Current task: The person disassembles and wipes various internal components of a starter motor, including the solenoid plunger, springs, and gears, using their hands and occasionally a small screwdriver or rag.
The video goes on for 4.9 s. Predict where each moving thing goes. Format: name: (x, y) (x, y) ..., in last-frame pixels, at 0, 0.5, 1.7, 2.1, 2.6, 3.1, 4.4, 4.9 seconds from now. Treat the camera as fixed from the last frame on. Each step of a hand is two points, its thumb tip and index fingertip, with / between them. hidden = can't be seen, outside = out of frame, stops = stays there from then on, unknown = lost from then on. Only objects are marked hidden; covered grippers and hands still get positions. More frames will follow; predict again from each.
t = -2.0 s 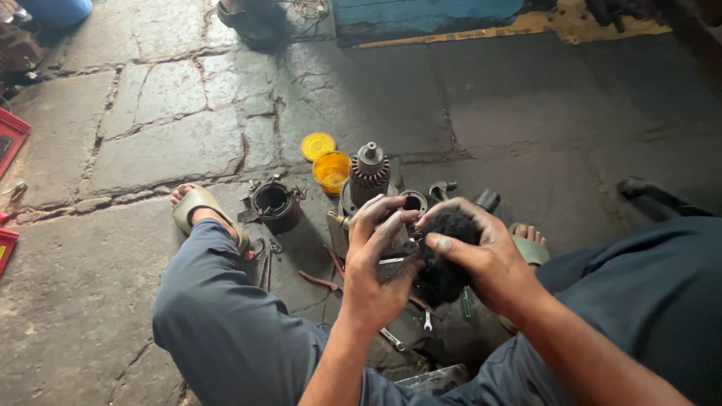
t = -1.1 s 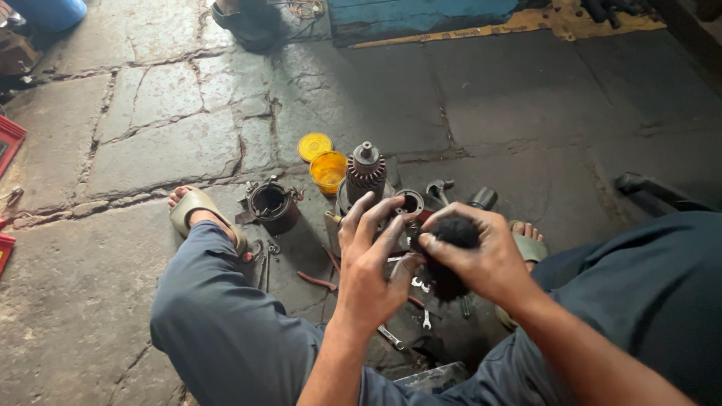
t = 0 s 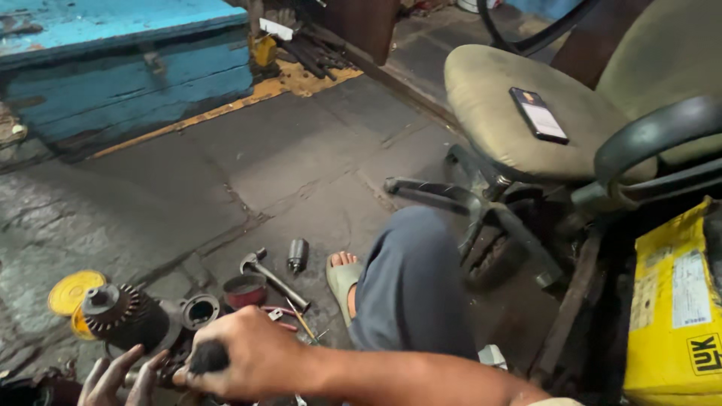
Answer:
black rag: (210, 359) (211, 352) (254, 357) (248, 385) (252, 377) (263, 365) (240, 352) (236, 362)
small metal part with coil spring: (165, 374) (159, 376) (204, 369) (216, 369) (213, 378) (211, 370) (191, 365) (187, 375)
left hand: (152, 370)/(154, 354) (137, 341)/(145, 321) (225, 378)/(181, 350) (237, 382)/(203, 347) (248, 391)/(200, 352) (235, 387)/(178, 352) unknown
right hand: (187, 388)/(203, 373) (182, 378)/(191, 387) (246, 366)/(219, 358) (235, 372)/(223, 354) (229, 365)/(209, 322) (250, 367)/(243, 342) (210, 346)/(215, 343) (217, 344)/(212, 341)

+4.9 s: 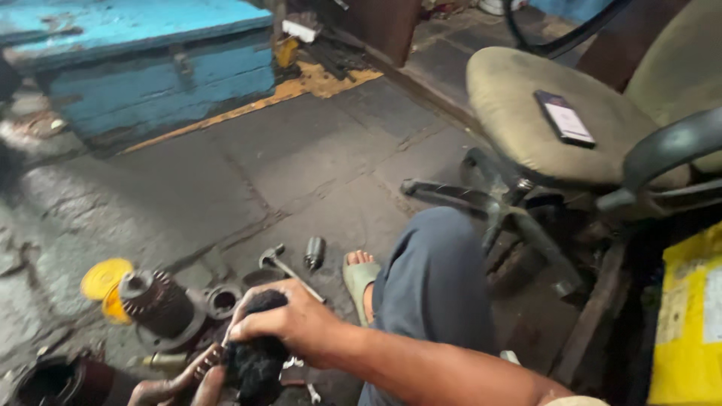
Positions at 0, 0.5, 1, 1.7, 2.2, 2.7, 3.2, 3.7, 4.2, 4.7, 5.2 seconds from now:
black rag: (257, 350) (287, 339) (287, 359) (285, 342) (279, 352) (292, 377) (298, 372) (292, 368) (296, 340) (273, 357) (279, 333)
small metal part with coil spring: (208, 361) (236, 342) (231, 346) (233, 342) (230, 344) (239, 350) (224, 353) (170, 360) (156, 366) (193, 347) (240, 332)
left hand: (229, 365)/(219, 369) (225, 352)/(215, 354) (224, 361)/(210, 353) (222, 354)/(210, 347) (220, 354)/(210, 352) (225, 358)/(215, 354) (201, 362)/(191, 362) (144, 374)/(143, 374) (126, 378)/(140, 378) (189, 360)/(186, 362) (243, 348)/(242, 359)
right hand: (239, 331)/(234, 328) (266, 345)/(260, 331) (266, 335)/(261, 327) (262, 343)/(259, 331) (259, 351)/(255, 334) (270, 357)/(267, 362) (269, 345)/(264, 344) (262, 359)/(275, 363) (268, 342)/(278, 332) (251, 348)/(245, 340) (263, 320)/(262, 304)

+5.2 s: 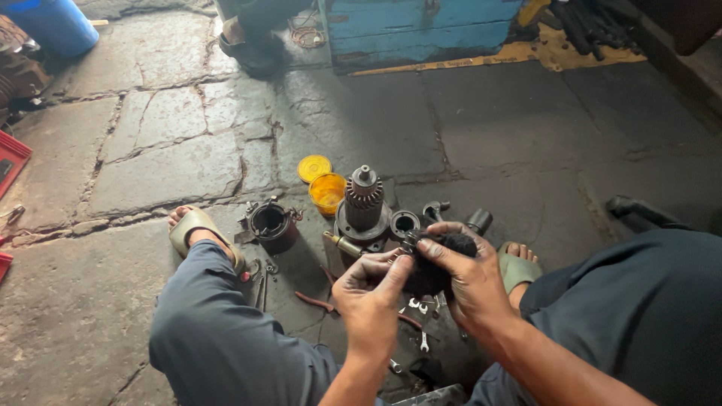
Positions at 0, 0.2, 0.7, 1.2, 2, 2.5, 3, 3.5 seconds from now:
left hand: (404, 260)/(400, 267) (405, 259)/(402, 270) (401, 261)/(400, 272) (400, 261)/(396, 270) (388, 261)/(384, 262) (392, 258)/(392, 268) (412, 260)/(388, 239) (408, 269)/(402, 256)
right hand: (429, 245)/(431, 231) (426, 249)/(420, 240) (416, 263)/(417, 250) (414, 248)/(417, 239) (407, 253)/(406, 245) (421, 248)/(404, 240) (421, 252)/(410, 241) (412, 254)/(417, 246)

